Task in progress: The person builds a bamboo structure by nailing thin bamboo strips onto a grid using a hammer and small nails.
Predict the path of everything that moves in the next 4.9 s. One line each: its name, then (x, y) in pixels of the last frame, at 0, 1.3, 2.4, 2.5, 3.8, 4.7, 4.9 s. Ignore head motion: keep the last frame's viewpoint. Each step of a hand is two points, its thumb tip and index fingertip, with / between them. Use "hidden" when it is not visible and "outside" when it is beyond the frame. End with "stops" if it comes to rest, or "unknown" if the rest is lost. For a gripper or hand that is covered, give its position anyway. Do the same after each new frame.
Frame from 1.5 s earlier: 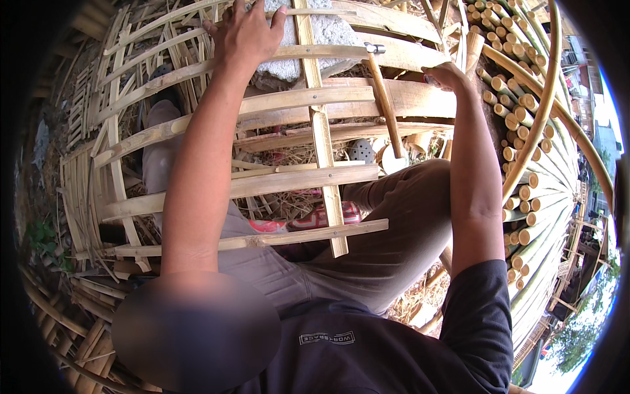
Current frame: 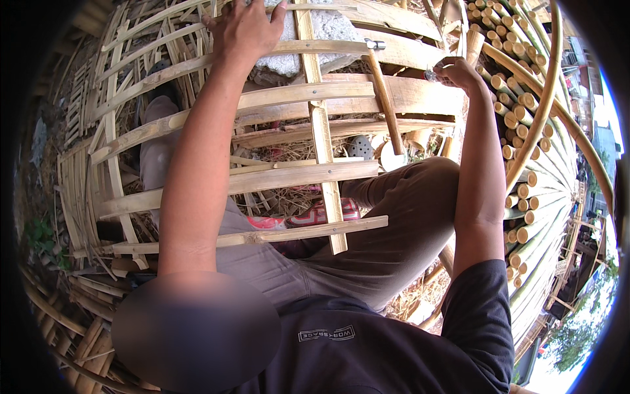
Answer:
small metal nail: hidden hidden hidden hidden (351, 12) (340, 11) (338, 8)
left hand: (277, 7)/outside (280, 6)/outside (279, 6)/outside (280, 7)/outside (344, 24)/(345, 11) (345, 17)/(339, 16) (333, 10)/(328, 7)
right hand: (434, 70)/(435, 71) (454, 67)/(454, 66) (460, 66)/(459, 62) (460, 67)/(459, 63) (353, 15)/(354, 7) (351, 16)/(350, 15) (356, 2)/outside

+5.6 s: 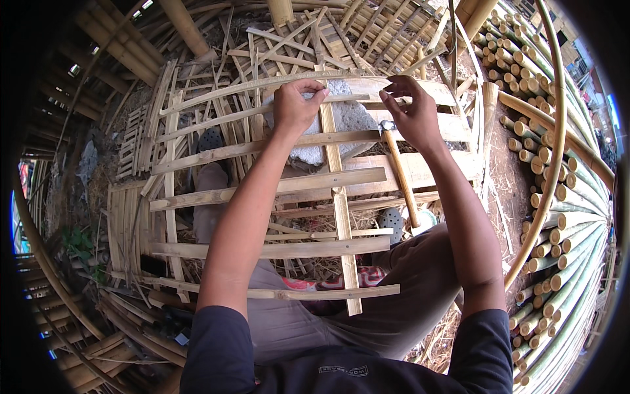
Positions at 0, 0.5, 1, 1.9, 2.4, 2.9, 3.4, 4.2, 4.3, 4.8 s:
claw hammer with wooden handle: (400, 166) (400, 166) (400, 166) (400, 166) (400, 166) (401, 167) (419, 157) (415, 112) (398, 106) (358, 92)
right hand: (383, 94)/(391, 81) (379, 101)/(385, 89) (384, 103)/(389, 93) (379, 108)/(385, 99) (389, 120)/(399, 118) (390, 168)/(408, 162) (413, 155)/(419, 156) (418, 115)/(420, 122) (405, 110)/(407, 110) (372, 97)/(376, 95)

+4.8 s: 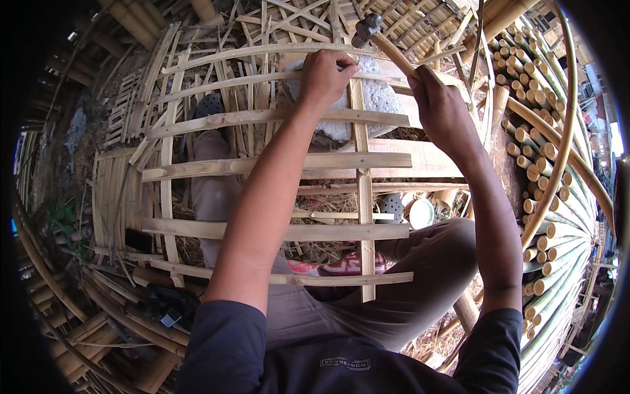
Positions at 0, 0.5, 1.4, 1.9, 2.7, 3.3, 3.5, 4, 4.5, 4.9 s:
claw hammer with wooden handle: (411, 73) (411, 85) (409, 75) (408, 71) (418, 63) (424, 73) (421, 79) (420, 83) (417, 84) (415, 86)
left hand: (360, 68)/(351, 66) (360, 67)/(350, 66) (360, 68)/(351, 66) (358, 69)/(350, 65) (360, 71)/(353, 69) (360, 72)/(351, 69) (359, 71)/(350, 70) (341, 45)/(336, 56) (320, 55)/(279, 46) (320, 54)/(289, 45)
right hand: (414, 81)/(416, 80) (410, 90)/(414, 89) (410, 86)/(415, 84) (412, 75)/(412, 78) (415, 62)/(417, 66) (421, 69)/(426, 75) (394, 75)/(419, 82) (391, 78)/(416, 88) (390, 78)/(414, 90) (390, 78)/(411, 92)

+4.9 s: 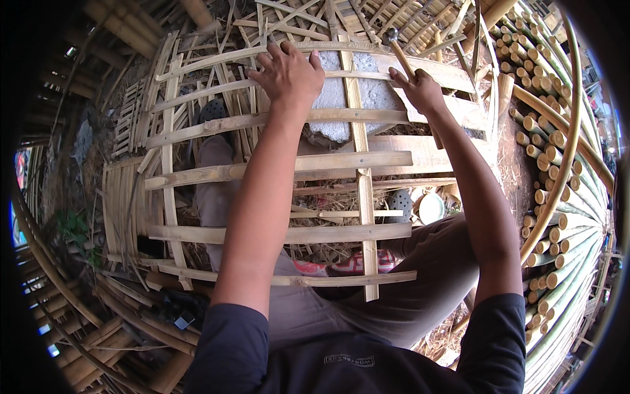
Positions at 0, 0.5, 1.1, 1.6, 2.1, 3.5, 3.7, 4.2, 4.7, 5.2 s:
claw hammer with wooden handle: (412, 79) (408, 77) (423, 65) (409, 74) (413, 63) (409, 84) (415, 75) (410, 85) stops
left hand: (313, 54)/(282, 48) (388, 100)/(363, 63) unknown
right hand: (387, 73)/(411, 84) (386, 71)/(409, 82) (414, 59)/(421, 71) (407, 76)/(412, 79) (404, 65)/(411, 66) (397, 78)/(404, 78) (406, 83)/(411, 84) (401, 83)/(411, 91) (407, 78)/(416, 84) (404, 88)/(413, 93)

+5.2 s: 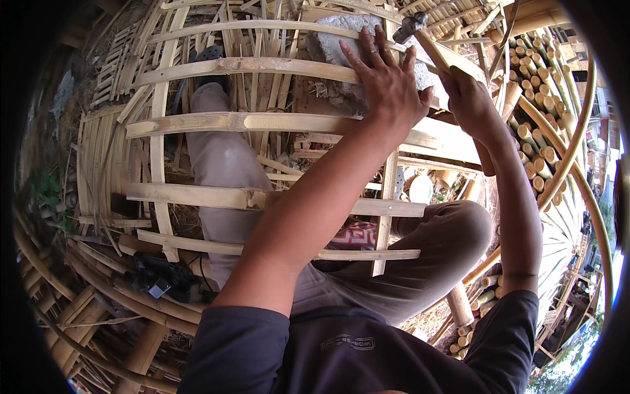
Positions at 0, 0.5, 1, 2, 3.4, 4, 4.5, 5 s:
claw hammer with wooden handle: (448, 75) (452, 68) (460, 65) (490, 122) (486, 119) (491, 124) (488, 120) (496, 132)
right hand: (444, 73)/(448, 80) (451, 62)/(454, 71) (455, 58)/(455, 71) (524, 107)/(495, 108) (514, 102)/(488, 107) (514, 108)/(499, 116) (495, 103)/(483, 105) (500, 112)/(488, 112)

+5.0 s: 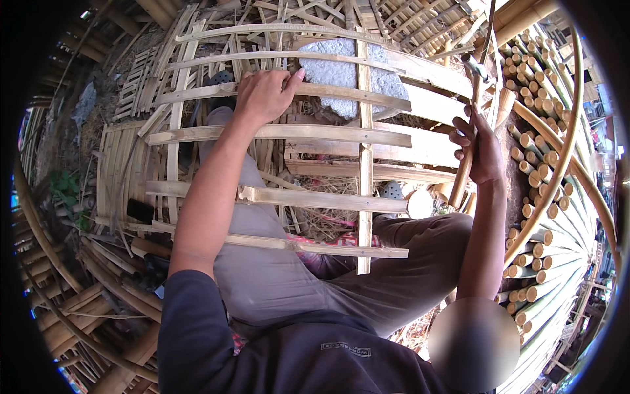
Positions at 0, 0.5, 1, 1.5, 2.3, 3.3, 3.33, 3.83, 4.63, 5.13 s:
claw hammer with wooden handle: (472, 128) (465, 137) (459, 131) (462, 141) (433, 200) (405, 180) (405, 181) (404, 176) (422, 157) (417, 147)
bamboo strip grid: (270, 132) (271, 131) (271, 133) (272, 132) (273, 133) (273, 131) (273, 132) (271, 131) (251, 140) (242, 147)
left hand: (303, 73)/(285, 86) (304, 76)/(288, 86) (305, 78)/(286, 88) (305, 80)/(287, 90) (305, 80)/(287, 87) (306, 80)/(285, 86) (306, 80)/(285, 86) (305, 80)/(284, 86) (286, 87)/(267, 92) (299, 109)/(273, 107)
right hand: (472, 107)/(463, 111) (456, 117)/(452, 123) (448, 108)/(441, 115) (449, 131)/(453, 124) (438, 205)/(434, 198) (407, 186)/(405, 183) (405, 185)/(405, 182) (401, 183)/(401, 179) (423, 163)/(422, 162) (422, 156)/(419, 152)

